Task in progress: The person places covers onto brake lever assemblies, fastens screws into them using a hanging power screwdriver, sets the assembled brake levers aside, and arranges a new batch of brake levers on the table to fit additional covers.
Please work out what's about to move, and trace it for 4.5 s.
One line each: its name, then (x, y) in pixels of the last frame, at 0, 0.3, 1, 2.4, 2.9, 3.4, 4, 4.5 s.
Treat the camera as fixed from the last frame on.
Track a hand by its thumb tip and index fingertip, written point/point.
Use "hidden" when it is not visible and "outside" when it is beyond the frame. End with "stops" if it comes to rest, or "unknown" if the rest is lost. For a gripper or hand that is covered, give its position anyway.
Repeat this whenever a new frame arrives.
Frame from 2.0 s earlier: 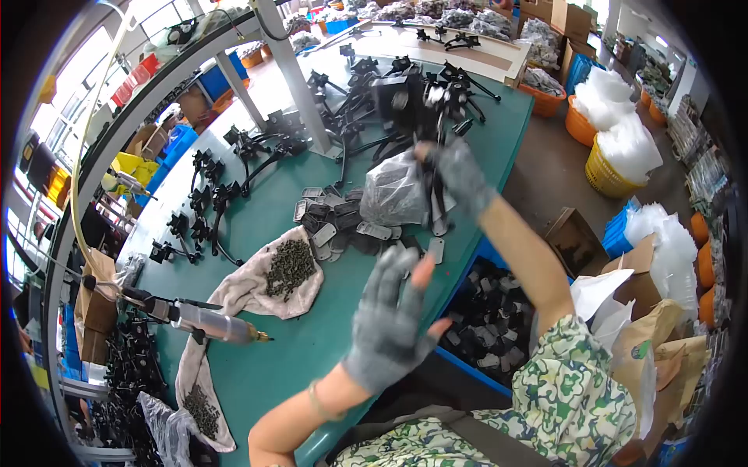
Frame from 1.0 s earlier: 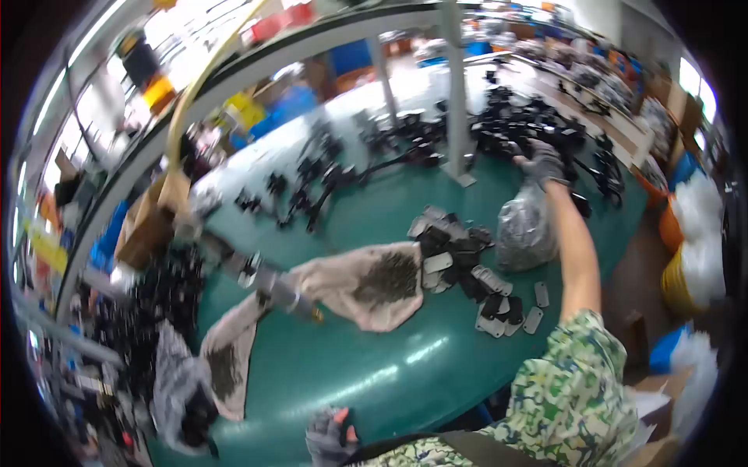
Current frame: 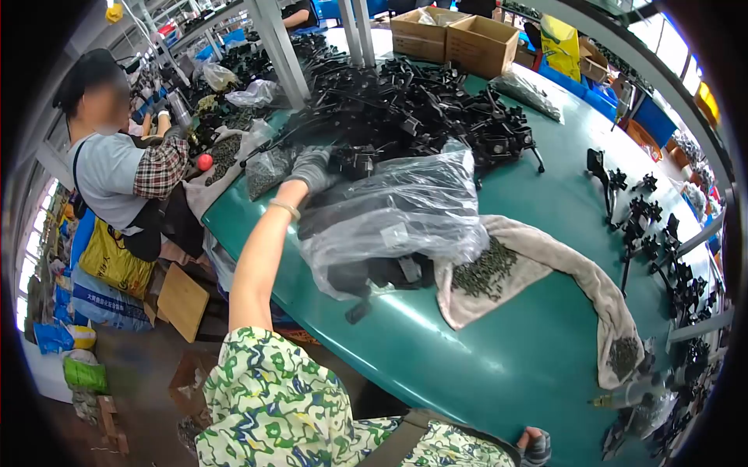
black brake lever assembly: hidden hidden hidden (588, 362) (595, 310) (624, 330) stops
black brake lever assembly: hidden hidden hidden (568, 367) (565, 360) (574, 348) (576, 330) (579, 334)
black brake lever assembly: hidden hidden hidden (542, 391) (554, 387) (554, 387) (557, 383) (562, 360)
black brake lever assembly: hidden hidden hidden (561, 307) (561, 269) (589, 263) (511, 383) (528, 378)
left hand: (332, 176)/(331, 142) (336, 152)/(328, 101) (325, 113)/(330, 106) (534, 371)/(546, 326) (545, 305)/(545, 288) (563, 291)/(572, 274) (495, 391)/(521, 366) (517, 377)/(538, 356)
right hand: (523, 436)/(526, 430) (525, 432)/(528, 424) (529, 432)/(531, 427) (529, 409)/(577, 371) (581, 364)/(597, 336) (573, 350)/(585, 339) (552, 399)/(569, 371) (586, 338)/(594, 321)

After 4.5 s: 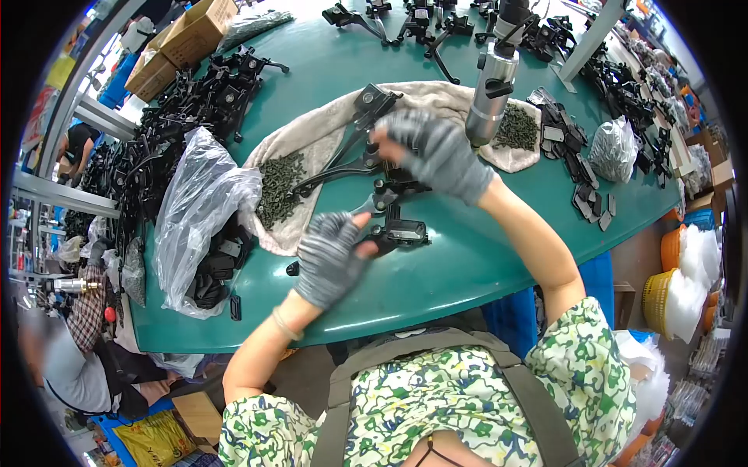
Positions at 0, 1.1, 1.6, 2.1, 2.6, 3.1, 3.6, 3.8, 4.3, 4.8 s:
black brake lever assembly: (369, 110) (385, 118) (377, 102) stops
black brake lever assembly: (380, 160) (392, 158) (394, 138) (391, 129) stops
black brake lever assembly: (392, 193) (392, 193) (393, 196) (400, 160) hidden hidden hidden hidden (397, 160) (397, 160)
black brake lever assembly: (392, 236) (391, 240) (391, 240) (414, 201) (403, 193) stops
black brake lever assembly: hidden hidden hidden hidden hidden (175, 122) (160, 100) (187, 116) (385, 256) (405, 229)
black brake lever assembly: hidden hidden hidden hidden hidden hidden (143, 200) (129, 203) (174, 210) (406, 259)
left hand: (371, 246)/(366, 214) (370, 184)/(370, 158) (373, 160)/(371, 137) (406, 229)/(405, 187) (143, 158)/(139, 155) (156, 203)/(148, 197) (149, 201)/(137, 207) (137, 195)/(137, 212) (173, 270)/(170, 253) (372, 272)/(386, 246)
right hand: (386, 156)/(378, 135) (406, 124)/(405, 104) (414, 208)/(402, 181) (420, 166)/(413, 145) (278, 141)/(267, 117) (172, 145)/(164, 126) (155, 118)/(152, 95) (180, 135)/(180, 105) (392, 271)/(382, 239) (417, 229)/(417, 196)

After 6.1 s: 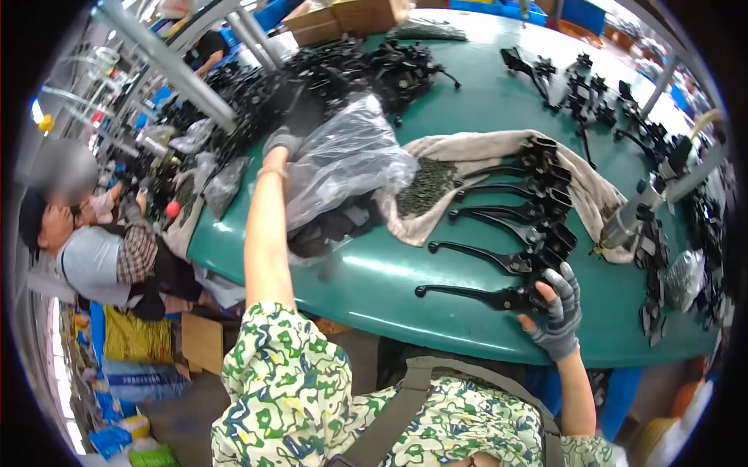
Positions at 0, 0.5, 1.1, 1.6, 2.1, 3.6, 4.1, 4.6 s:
black brake lever assembly: hidden (224, 163) (522, 334) (513, 338) stops
left hand: (306, 138)/(289, 127) (227, 145)/(230, 121) (495, 341)/(493, 346) (495, 352)/(507, 340) (457, 322)/(458, 311) (369, 243)/(369, 226) (378, 258)/(372, 250) (379, 248)/(371, 238)
right hand: (521, 314)/(539, 284) (524, 341)/(541, 326) (529, 350)/(538, 332) (624, 316)/(642, 309) (636, 298)/(642, 286) (581, 337)/(607, 308) (585, 328)/(597, 314) (581, 337)/(592, 319)

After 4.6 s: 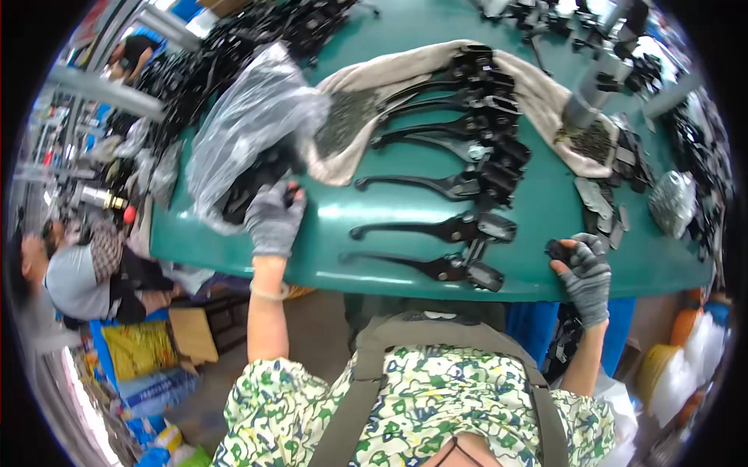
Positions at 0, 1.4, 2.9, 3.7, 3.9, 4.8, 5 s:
black rectangular cover: (559, 250) (492, 53) (475, 57) stops
black rectangular cover: hidden hidden (550, 220) (549, 220) (543, 223) (513, 99) (502, 73)
black rubber gasket: (290, 193) (480, 52) hidden hidden hidden hidden hidden
black rubber gasket: hidden hidden hidden (279, 215) (275, 216) (492, 84) (490, 78)
left hand: (302, 194)/(292, 186) (483, 66)/(470, 28) (287, 188)/(282, 176) (287, 224)/(287, 211) (279, 226)/(273, 206) (492, 89)/(498, 75) (488, 95)/(493, 63)
right hand: (557, 266)/(567, 244) (493, 56)/(488, 46) (544, 244)/(556, 213) (555, 249)/(562, 206) (552, 242)/(557, 210) (561, 106)/(567, 94) (517, 82)/(516, 76)

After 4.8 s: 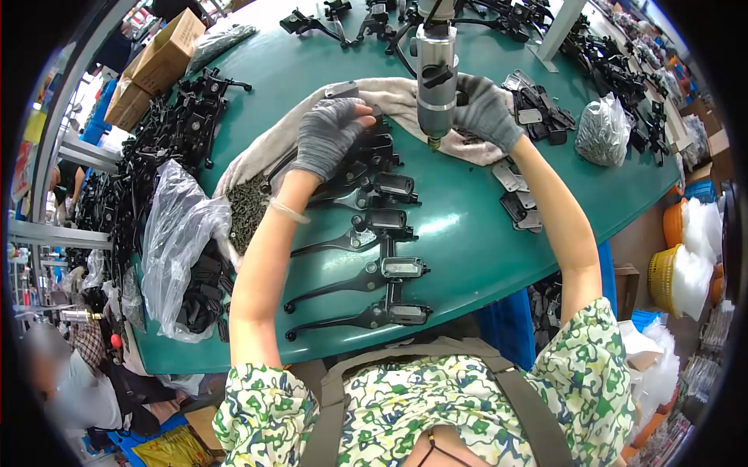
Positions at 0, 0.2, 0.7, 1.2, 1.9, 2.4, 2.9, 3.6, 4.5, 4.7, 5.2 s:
black rectangular cover: (390, 122) (372, 102) (366, 119) stops
black rectangular cover: hidden hidden hidden hidden hidden hidden hidden (462, 222) (483, 186) (460, 187) (384, 144)
black rubber gasket: hidden hidden hidden hidden hidden hidden hidden (214, 255) (363, 137) (379, 140) hidden
left hand: (365, 124)/(366, 108) (364, 131)/(357, 99) (337, 115)/(327, 76) (383, 229)/(402, 190) (396, 226)/(406, 198) (374, 251)/(379, 229) (353, 283)/(355, 267) (225, 255)/(204, 258) (355, 144)/(359, 136) (376, 136)/(375, 135) (372, 156)/(372, 147)
right hand: (436, 107)/(438, 91) (380, 110)/(380, 102) (432, 75)/(428, 68) (634, 362)/(702, 307) (618, 405)/(669, 389) (502, 394)/(528, 378) (503, 184)/(507, 158) (458, 224)/(461, 203) (481, 199)/(489, 182) (463, 202)/(467, 182) (385, 155)/(386, 137)

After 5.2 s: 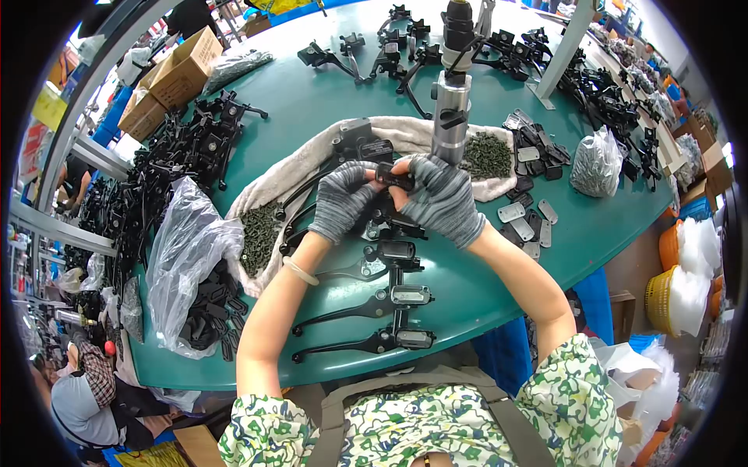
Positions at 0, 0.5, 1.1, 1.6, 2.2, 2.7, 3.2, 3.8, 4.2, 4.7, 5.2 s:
black rectangular cover: (394, 176) (395, 172) (390, 174) (385, 175) (374, 176) (390, 175) stops
black rectangular cover: hidden hidden hidden hidden hidden hidden hidden (467, 266) (465, 267) (414, 217) (403, 215)
black rubber gasket: hidden hidden hidden hidden hidden hidden hidden (236, 292) (322, 262) (387, 218) hidden
left hand: (381, 188)/(381, 179) (383, 188)/(379, 181) (382, 185)/(380, 169) (388, 189)/(379, 168) (385, 192)/(375, 160) (380, 186)/(377, 174) (267, 288)/(261, 280) (239, 298)/(230, 299) (326, 270)/(322, 254) (389, 232)/(397, 205) (383, 230)/(391, 204)
right hand: (396, 188)/(397, 169) (404, 176)/(406, 167) (404, 179)/(404, 170) (404, 183)/(400, 173) (395, 181)/(391, 171) (459, 235)/(456, 226) (514, 202)/(515, 194) (476, 292)/(476, 248) (469, 279)/(475, 257) (416, 234)/(422, 214) (420, 238)/(423, 220)

